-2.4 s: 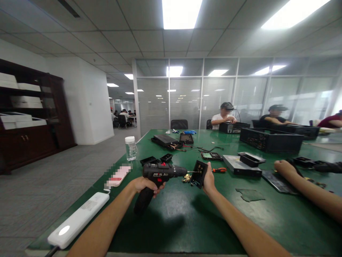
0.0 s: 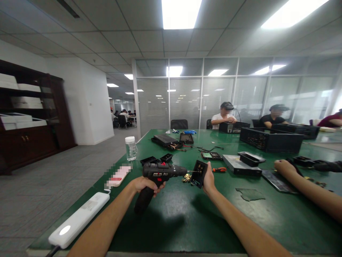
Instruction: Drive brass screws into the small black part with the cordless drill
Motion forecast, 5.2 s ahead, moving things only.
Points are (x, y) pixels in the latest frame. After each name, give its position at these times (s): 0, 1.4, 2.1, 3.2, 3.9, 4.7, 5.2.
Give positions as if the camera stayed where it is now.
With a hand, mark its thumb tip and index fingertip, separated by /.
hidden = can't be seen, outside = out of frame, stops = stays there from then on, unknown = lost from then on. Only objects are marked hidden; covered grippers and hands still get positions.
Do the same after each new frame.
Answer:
small black plastic housing: (199, 173) (200, 174) (200, 174) (200, 174) (200, 174) (198, 176) (195, 183)
left hand: (155, 190)/(165, 184) (155, 186)/(165, 181) (157, 189)/(165, 184) (159, 190)/(164, 189) (159, 190)/(163, 189) (156, 190)/(162, 188) (150, 191)/(156, 191)

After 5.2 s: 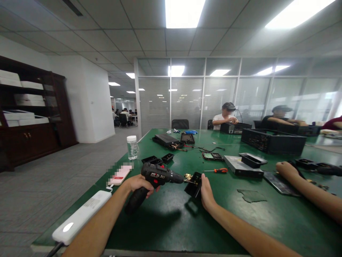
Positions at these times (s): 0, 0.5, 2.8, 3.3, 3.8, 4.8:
small black plastic housing: (197, 183) (194, 190) (205, 188) (205, 188) (205, 188) (199, 182)

